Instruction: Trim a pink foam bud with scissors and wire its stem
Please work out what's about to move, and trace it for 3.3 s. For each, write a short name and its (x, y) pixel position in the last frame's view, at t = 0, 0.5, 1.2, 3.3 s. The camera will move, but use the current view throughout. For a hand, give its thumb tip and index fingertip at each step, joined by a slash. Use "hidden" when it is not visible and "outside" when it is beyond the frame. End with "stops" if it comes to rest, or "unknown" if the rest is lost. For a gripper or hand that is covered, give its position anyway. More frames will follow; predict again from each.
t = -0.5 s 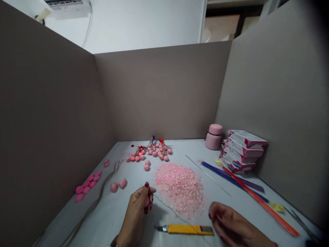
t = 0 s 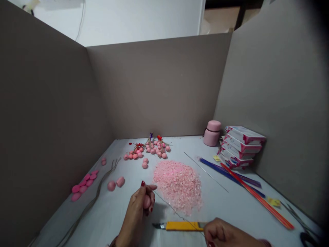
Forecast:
thin bent wire: (178, 215) (171, 212) (176, 215) hidden
left hand: (147, 183)/(157, 190) (174, 205)/(177, 217) (155, 186)/(157, 197) (171, 200)/(172, 209)

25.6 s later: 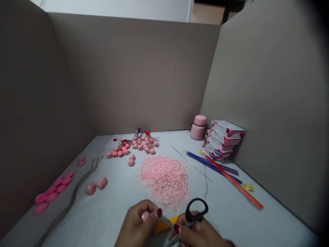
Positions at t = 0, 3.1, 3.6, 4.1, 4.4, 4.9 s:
pink foam bud: (145, 216) (162, 222) (160, 219) (159, 216) (161, 220) (161, 216)
black-handled scissors: hidden hidden hidden (197, 220) (200, 246) (204, 233)
left hand: (159, 206)/(155, 218) (157, 205)/(165, 218) unknown

